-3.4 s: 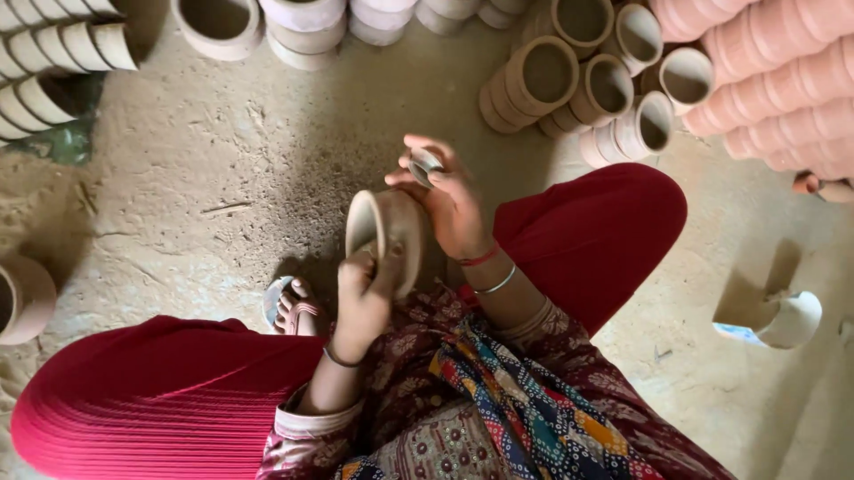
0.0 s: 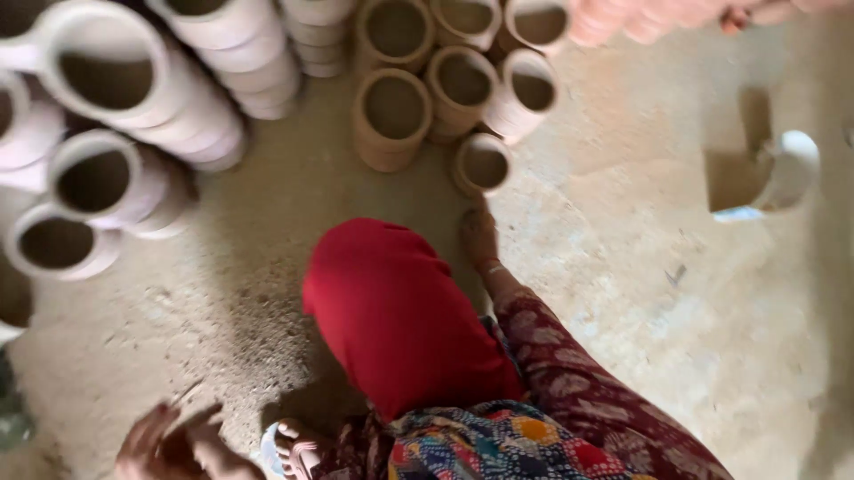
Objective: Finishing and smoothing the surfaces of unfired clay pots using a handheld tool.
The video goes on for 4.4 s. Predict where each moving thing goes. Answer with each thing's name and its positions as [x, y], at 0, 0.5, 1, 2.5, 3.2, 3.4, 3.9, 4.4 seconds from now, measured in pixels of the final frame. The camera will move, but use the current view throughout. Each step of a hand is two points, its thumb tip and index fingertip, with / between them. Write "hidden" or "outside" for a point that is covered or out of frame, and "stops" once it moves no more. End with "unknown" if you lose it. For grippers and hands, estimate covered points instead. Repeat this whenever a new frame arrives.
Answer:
unfired clay pot: [61, 241] [61, 241] [98, 211] [262, 454] [266, 478] [268, 423] [256, 405] [306, 439]
small metal ring scraper: hidden hidden [517, 277] [320, 353] [312, 383] [334, 332] [325, 346] [328, 392]
left hand: [191, 420]/[159, 412] [127, 287]/[119, 256] [146, 229]/[123, 208] [254, 430]/[219, 396] [262, 421]/[108, 419] [261, 398]/[182, 388] [305, 392]/[238, 376] [305, 419]/[253, 369]
right hand: [463, 223]/[470, 203] [503, 188]/[506, 174] [554, 253]/[495, 246] [311, 359]/[294, 331] [306, 391]/[266, 395] [314, 353]/[295, 328] [318, 357]/[308, 322] [316, 399]/[294, 375]

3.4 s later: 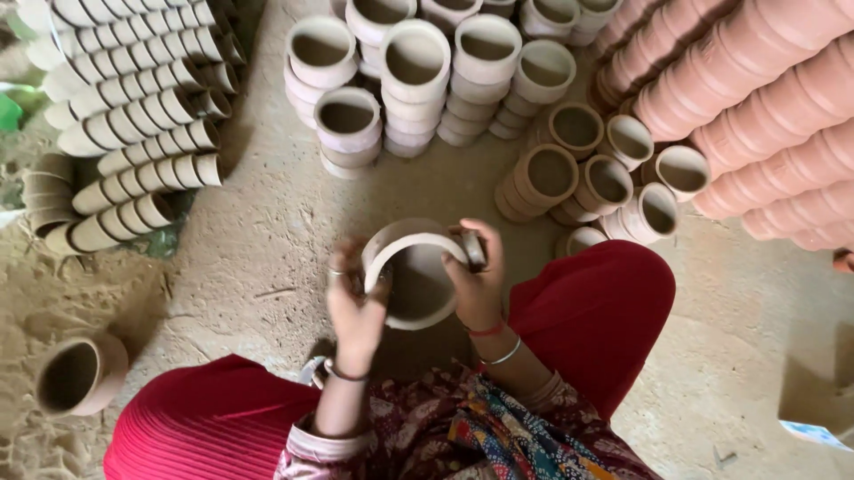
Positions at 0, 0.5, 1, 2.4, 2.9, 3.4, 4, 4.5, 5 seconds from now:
unfired clay pot: [412, 273] [398, 267] [424, 304] [421, 277] [432, 327] [414, 296] [426, 281] [402, 306] [419, 281]
small metal ring scraper: [472, 249] [460, 256] [458, 278] [472, 262] [428, 297] hidden hidden hidden hidden
left hand: [383, 279]/[353, 234] [401, 302]/[360, 266] [388, 323]/[377, 264] [386, 295]/[403, 237] [392, 316]/[396, 274] [398, 258]/[331, 205] [374, 274]/[377, 316] [373, 279]/[384, 289] [368, 291]/[375, 310]
right hand: [445, 261]/[454, 229] [452, 261]/[458, 234] [446, 279]/[443, 254] [464, 258]/[467, 238] [419, 303]/[410, 289] [449, 234]/[424, 235] [466, 235]/[448, 219] [401, 303]/[391, 282] [458, 238]/[434, 225]

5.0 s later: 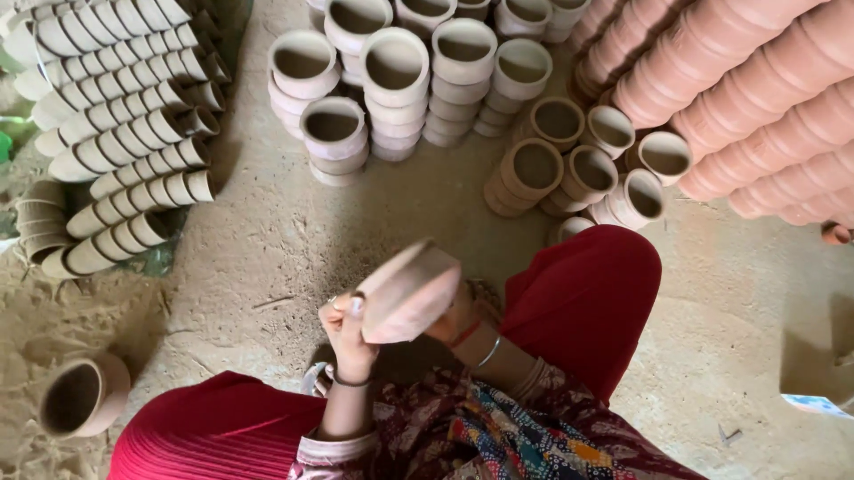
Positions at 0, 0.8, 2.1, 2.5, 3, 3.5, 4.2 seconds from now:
unfired clay pot: [408, 292] [389, 279] [425, 282] [411, 287] [391, 283] [380, 287] [384, 289]
small metal ring scraper: hidden [410, 297] hidden [439, 265] [412, 297] [412, 310] [407, 310]
left hand: [357, 305]/[366, 324] [377, 280]/[383, 317] [407, 295]/[409, 300] [407, 278]/[401, 309] [382, 283]/[390, 319] [354, 282]/[369, 315] [340, 283]/[359, 324]
right hand: [445, 245]/[420, 234] [383, 305]/[400, 267] [454, 253]/[433, 250] [441, 273]/[448, 231] [388, 301]/[399, 267] [393, 324]/[404, 283] [382, 331]/[391, 282]

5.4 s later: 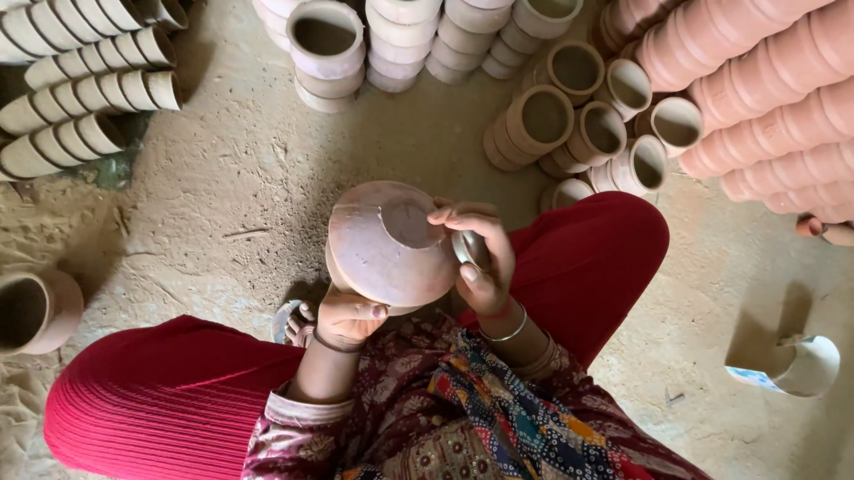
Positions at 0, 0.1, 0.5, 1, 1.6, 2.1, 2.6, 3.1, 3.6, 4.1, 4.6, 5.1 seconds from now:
unfired clay pot: [391, 247] [392, 251] [386, 254] [408, 256] [393, 252] [386, 252] [412, 268] [403, 260] [392, 255] [384, 262] [400, 251] [381, 247]
small metal ring scraper: [468, 249] [455, 260] [434, 255] [448, 240] [464, 222] [436, 261] [432, 216] [449, 207] [451, 257] [441, 251] [442, 200] [449, 245]
left hand: [379, 308]/[383, 211] [375, 314]/[392, 208] [413, 318]/[411, 247] [403, 316]/[427, 293] [368, 317]/[386, 232] [407, 315]/[409, 261] [406, 325]/[423, 314] [406, 321]/[424, 250] [407, 322]/[411, 256] [435, 296]/[446, 272] [414, 322]/[422, 284] [357, 310]/[369, 231]
right hand: [458, 265]/[444, 227] [451, 268]/[439, 230] [422, 266]/[412, 230] [417, 234]/[409, 208] [478, 227]/[447, 191] [429, 271]/[418, 237] [430, 228]/[416, 213] [459, 202]/[440, 178] [449, 268]/[440, 230] [439, 255]/[432, 222] [447, 188]/[425, 167] [443, 255]/[434, 211]

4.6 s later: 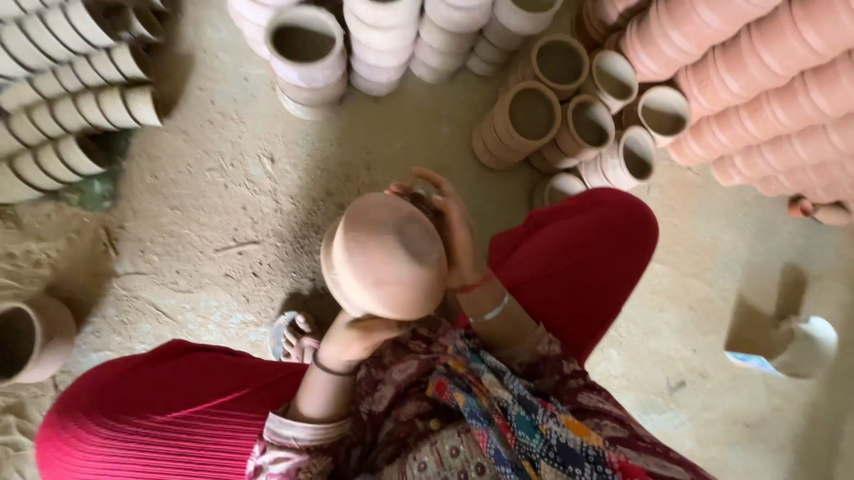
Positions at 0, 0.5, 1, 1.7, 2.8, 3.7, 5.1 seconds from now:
unfired clay pot: [384, 257] [363, 255] [377, 264] [359, 253] [350, 230] [363, 255] [357, 262]
small metal ring scraper: [424, 204] [431, 252] [406, 272] [410, 296] [370, 299] [409, 207] [398, 268]
left hand: [403, 328]/[409, 289] [342, 320]/[351, 239] [414, 323]/[415, 272] [357, 310]/[363, 242] [288, 242]/[316, 216] [294, 243]/[325, 220] [276, 265]/[350, 252]
right hand: [428, 192]/[406, 172] [425, 262]/[415, 218] [396, 296]/[382, 254] [393, 303]/[393, 268] [363, 300]/[370, 257] [415, 195]/[399, 200] [389, 284]/[374, 242]

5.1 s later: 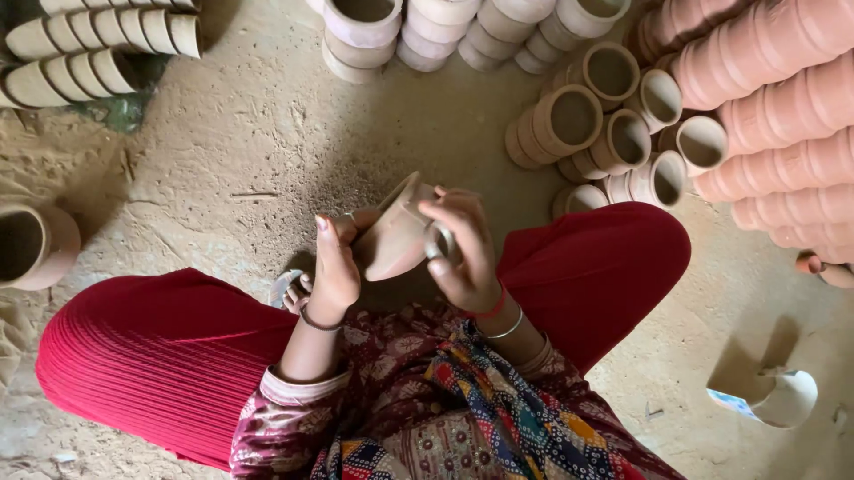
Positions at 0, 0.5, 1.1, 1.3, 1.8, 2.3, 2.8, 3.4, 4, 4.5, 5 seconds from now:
unfired clay pot: [396, 231] [406, 228] [414, 232] [414, 239] [433, 254] [408, 224] [429, 251] [419, 253] [413, 248] [429, 275] [427, 248]
small metal ring scraper: [440, 244] [421, 241] [435, 247] [467, 249] [483, 192] [417, 254] [460, 189] [474, 266] [428, 284] [476, 202] [494, 192]
left hand: [317, 218]/[386, 220] [400, 254]/[397, 248] [389, 223]/[383, 267] [378, 221]/[372, 268] [411, 246]/[388, 265] [377, 227]/[377, 251] [376, 240]/[376, 263] [382, 227]/[362, 267] [397, 227]/[391, 263] [418, 266]/[407, 268] [443, 243]/[412, 260]
right hand: [427, 258]/[422, 213] [393, 257]/[410, 209] [409, 259]/[417, 214] [436, 258]/[434, 224] [496, 189]/[473, 166] [397, 275]/[401, 229] [474, 205]/[468, 183] [451, 281]/[451, 252] [421, 304]/[410, 268] [487, 194]/[455, 177] [516, 193]/[492, 155]

